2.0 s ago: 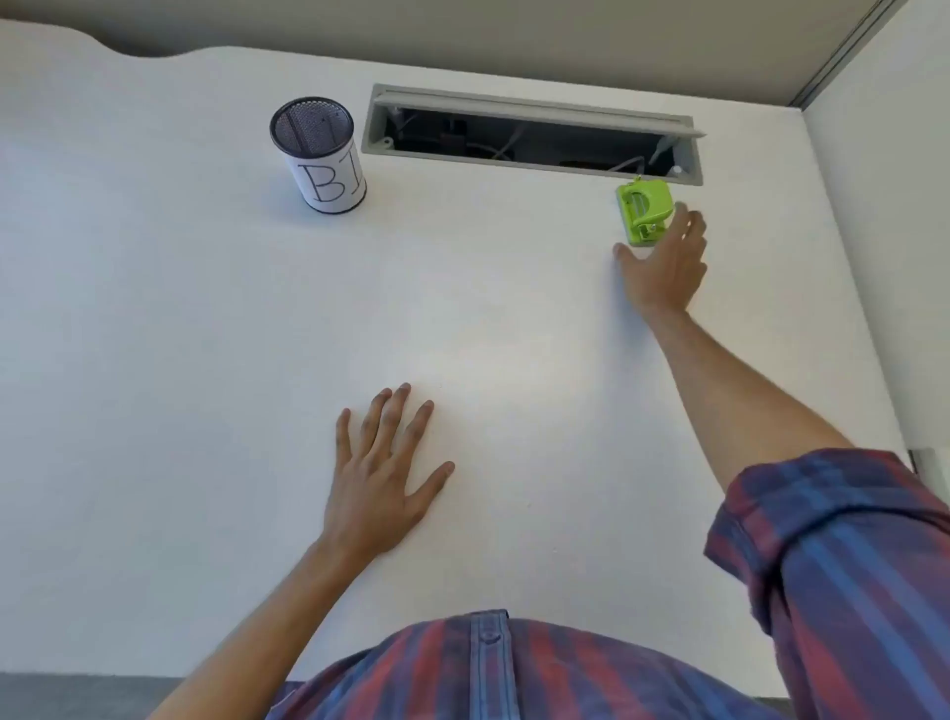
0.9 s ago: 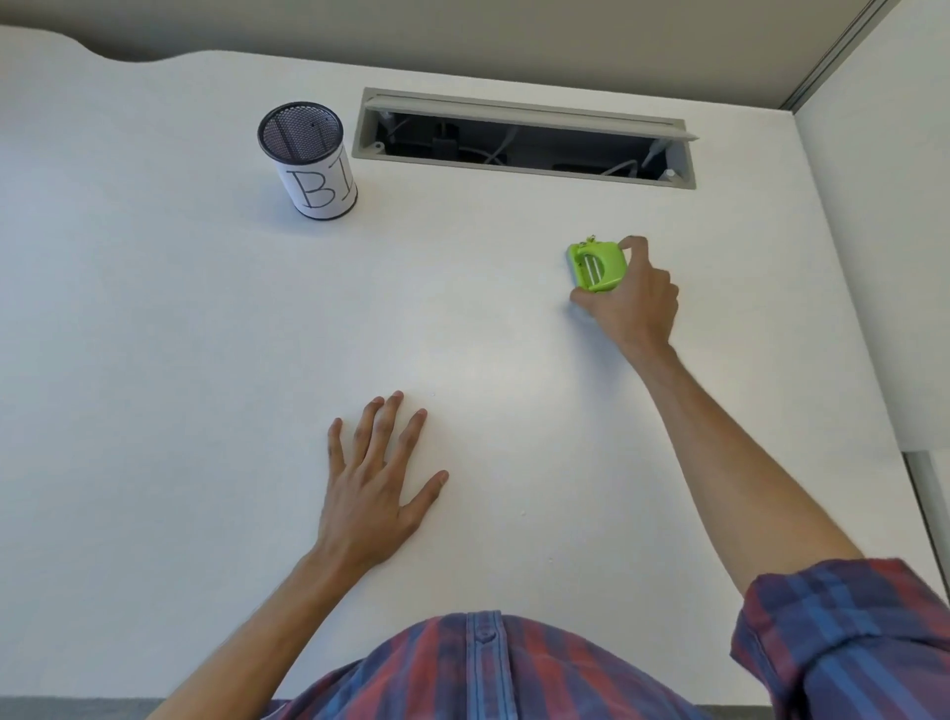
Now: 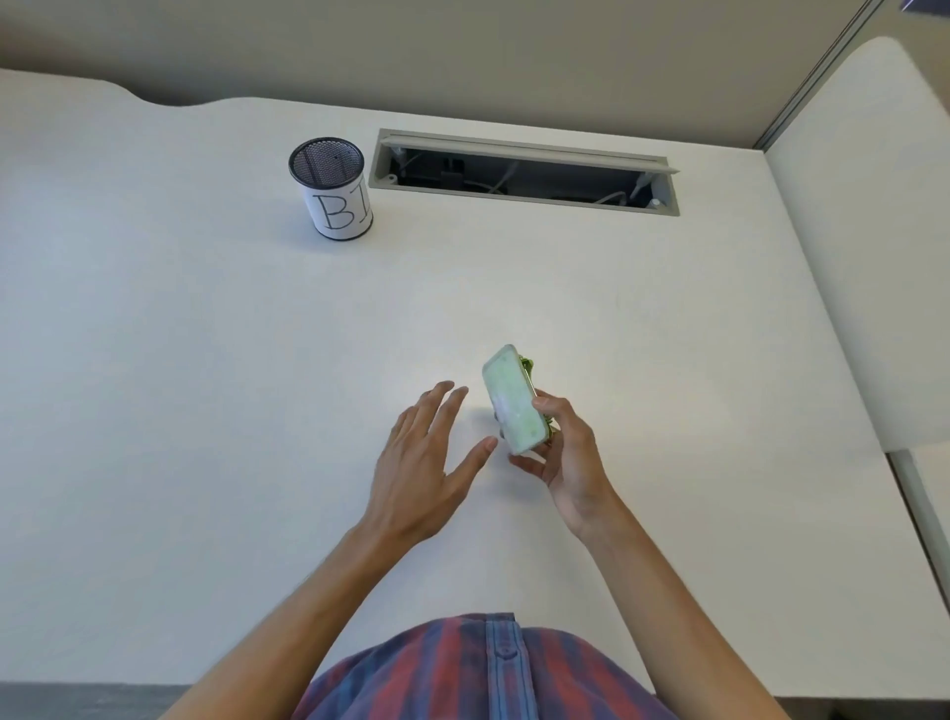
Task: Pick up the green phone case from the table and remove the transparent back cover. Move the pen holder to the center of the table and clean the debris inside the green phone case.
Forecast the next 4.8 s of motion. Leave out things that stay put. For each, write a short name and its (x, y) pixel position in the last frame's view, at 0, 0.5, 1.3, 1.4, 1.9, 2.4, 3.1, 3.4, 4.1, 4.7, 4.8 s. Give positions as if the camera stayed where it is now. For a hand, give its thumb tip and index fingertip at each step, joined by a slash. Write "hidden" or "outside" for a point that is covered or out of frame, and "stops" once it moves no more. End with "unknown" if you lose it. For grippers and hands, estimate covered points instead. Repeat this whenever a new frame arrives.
green hole punch (phone case): (520, 398) (512, 415) (467, 407) (466, 408) (462, 415) (466, 429) (462, 431) (446, 438) (444, 433) (425, 423) (416, 416)
transparent plastic cover: (514, 399) (512, 413) (469, 404) (467, 407) (465, 413) (472, 397) (553, 404) (550, 427) (556, 438) stops
left hand: (488, 438)/(462, 385) (500, 413)/(514, 409) (460, 389)/(478, 393) (461, 391)/(479, 395) (426, 366)/(479, 383) (424, 364)/(488, 386) (415, 371)/(466, 388) (402, 378)/(449, 392) (404, 377)/(452, 398) (384, 365)/(433, 386) (373, 360)/(424, 383)
right hand: (529, 402)/(510, 398) (542, 404)/(488, 412) (495, 449)/(508, 412) (475, 464)/(492, 427) (472, 458)/(476, 439) (520, 439)/(512, 424) (605, 420)/(585, 425) (593, 445)/(576, 451) (601, 450)/(596, 467) (436, 317)/(458, 289) (405, 294)/(434, 249)

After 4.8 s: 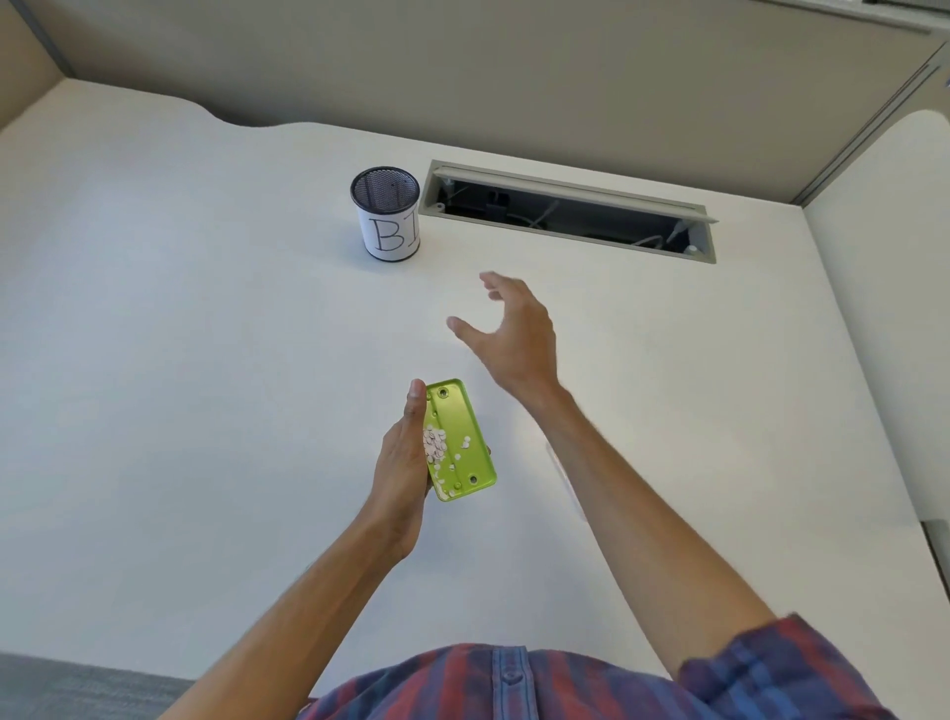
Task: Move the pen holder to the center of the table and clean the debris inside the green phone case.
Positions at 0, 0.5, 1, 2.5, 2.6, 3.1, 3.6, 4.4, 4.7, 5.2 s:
green hole punch (phone case): (457, 439) (433, 423) (398, 405) (405, 468) (405, 468) (428, 460) (475, 434) (497, 431) (504, 442) (514, 445)
mesh pen holder with white label: (386, 214) (386, 214) (384, 207) (506, 470) (510, 485) (508, 502) (504, 516) stops
left hand: (423, 382)/(465, 408) (395, 365)/(433, 386) (361, 342)/(404, 382) (363, 408)/(410, 426) (364, 412)/(409, 427) (390, 398)/(435, 418) (442, 366)/(484, 410) (477, 365)/(490, 414) (500, 377)/(492, 427) (527, 396)/(494, 430)
right hand: (451, 319)/(482, 279) (387, 277)/(444, 210) (360, 236)/(420, 179) (478, 503)/(535, 430) (481, 524)/(536, 447) (481, 548)/(539, 455) (467, 497)/(485, 422) (471, 514)/(480, 471) (488, 499)/(510, 438) (486, 540)/(504, 492)

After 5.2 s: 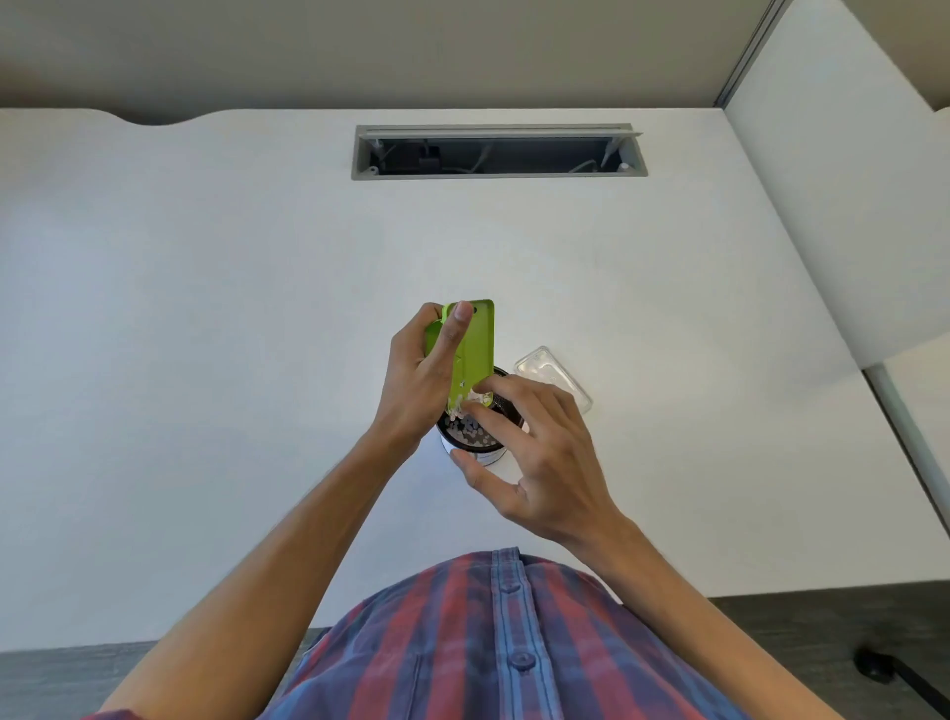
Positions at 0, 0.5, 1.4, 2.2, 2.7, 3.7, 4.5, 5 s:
green hole punch (phone case): (468, 353) (473, 359) (482, 368) (481, 365) (482, 376) stops
left hand: (466, 300)/(449, 348) (476, 305)/(458, 351) (497, 324)/(484, 342) (491, 323)/(481, 338) (479, 329)/(485, 346) (484, 384)/(478, 334) (461, 404)/(472, 323) (467, 403)/(473, 337)
right hand: (457, 441)/(468, 400) (458, 454)/(467, 404) (487, 438)/(497, 399) (465, 456)/(473, 410) (499, 406)/(512, 368) (509, 378)/(513, 371) (509, 410)/(498, 374) (507, 416)/(497, 367)

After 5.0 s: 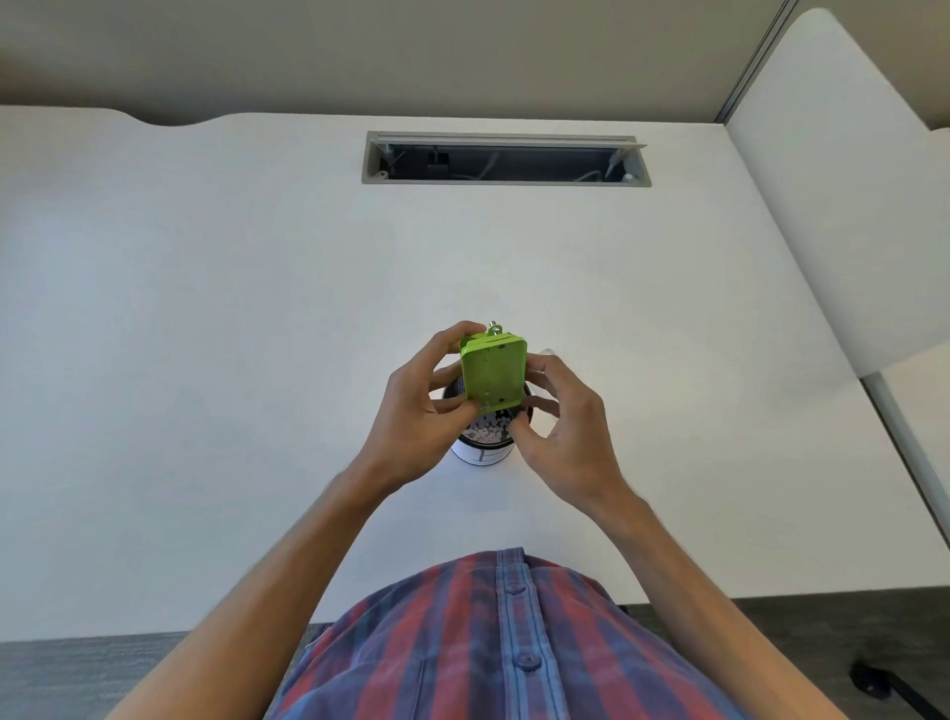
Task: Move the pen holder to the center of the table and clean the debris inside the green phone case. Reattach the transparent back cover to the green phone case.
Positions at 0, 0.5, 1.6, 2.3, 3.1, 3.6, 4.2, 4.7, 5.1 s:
green hole punch (phone case): (493, 370) (469, 356) (497, 359) (476, 353) (469, 353) (477, 358) (491, 359) stops
transparent plastic cover: (548, 358) (548, 358) (548, 358) (548, 358) (558, 376) (568, 346) (534, 324) (498, 345) (497, 351)
left hand: (476, 400)/(484, 334) (475, 384)/(461, 315) (476, 363)/(500, 325) (448, 353)/(471, 334) (441, 351)/(463, 334) (450, 354)/(467, 337) (471, 356)/(478, 340) (471, 353)/(478, 318) (470, 354)/(479, 327)
right hand: (515, 413)/(507, 364) (513, 403)/(505, 392) (505, 364)/(495, 343) (568, 345)/(558, 347) (546, 394)/(574, 376) (569, 356)/(578, 347) (544, 348)/(538, 325) (482, 389)/(499, 345) (466, 404)/(489, 349)

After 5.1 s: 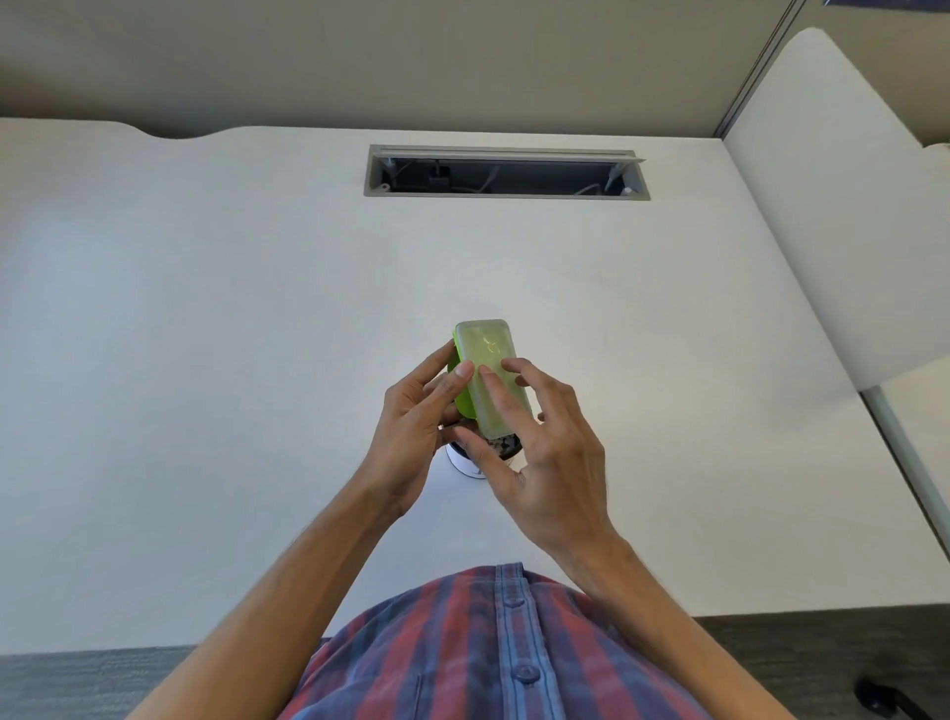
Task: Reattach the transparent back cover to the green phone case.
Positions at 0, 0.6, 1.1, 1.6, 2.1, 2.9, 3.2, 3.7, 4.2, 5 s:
green hole punch (phone case): (485, 377) (494, 383) (495, 390) (497, 392) (466, 386) (463, 382) (479, 391) (484, 394) (489, 395) (460, 384)
transparent plastic cover: (494, 377) (501, 382) (497, 390) (501, 392) (504, 381) (530, 381) (498, 381) (490, 392) (491, 394) (462, 383)
left hand: (469, 369)/(479, 341) (472, 372)/(488, 344) (472, 374)/(489, 351) (474, 368)/(492, 350) (448, 371)/(455, 346) (448, 368)/(451, 339) (465, 372)/(477, 346) (464, 375)/(474, 353) (460, 366)/(485, 351) (423, 319)/(452, 361)
right hand: (465, 419)/(489, 363) (478, 394)/(507, 361) (502, 358)/(519, 322) (497, 341)/(500, 315) (507, 411)/(510, 366) (546, 405)/(536, 363) (492, 409)/(510, 358) (465, 429)/(500, 368) (520, 407)/(510, 404) (494, 431)/(485, 406)

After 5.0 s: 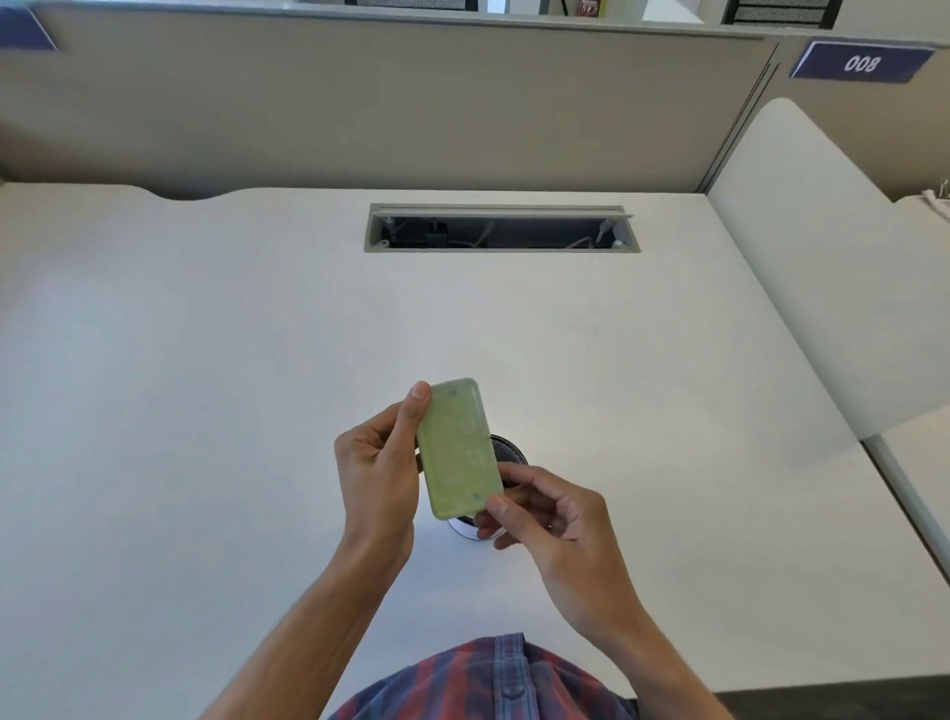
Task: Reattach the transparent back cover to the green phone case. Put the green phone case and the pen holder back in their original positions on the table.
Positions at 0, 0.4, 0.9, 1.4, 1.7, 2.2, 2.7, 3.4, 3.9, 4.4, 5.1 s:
green hole punch (phone case): (457, 448) (483, 432) (482, 424) (488, 431) (499, 435) (479, 461) (485, 457) (513, 418) (592, 386) (599, 357) (613, 308)
transparent plastic cover: (459, 447) (483, 430) (482, 423) (488, 431) (499, 435) (479, 461) (485, 457) (510, 421) hidden hidden hidden
mesh pen holder with white label: (488, 496) (488, 496) (488, 496) (488, 496) (488, 496) (488, 496) (488, 496) (488, 496) (488, 496) (510, 463) (508, 432)
left hand: (419, 384)/(449, 424) (464, 433)/(464, 404) (473, 478)/(469, 438) (474, 483)/(470, 439) (474, 483)/(476, 438) (452, 387)/(467, 391) (455, 386)/(467, 395) (450, 375)/(456, 363) (432, 450)/(437, 429) (480, 527)/(456, 461) (510, 529)/(486, 450)
right hand: (492, 497)/(482, 471) (515, 479)/(508, 456) (509, 474)/(502, 446) (522, 418)/(515, 428) (537, 379)/(525, 391) (508, 395)/(499, 409) (519, 424)/(518, 399) (531, 437)/(503, 415) (574, 403)/(613, 369) (592, 373)/(624, 341) (610, 329)/(643, 294)

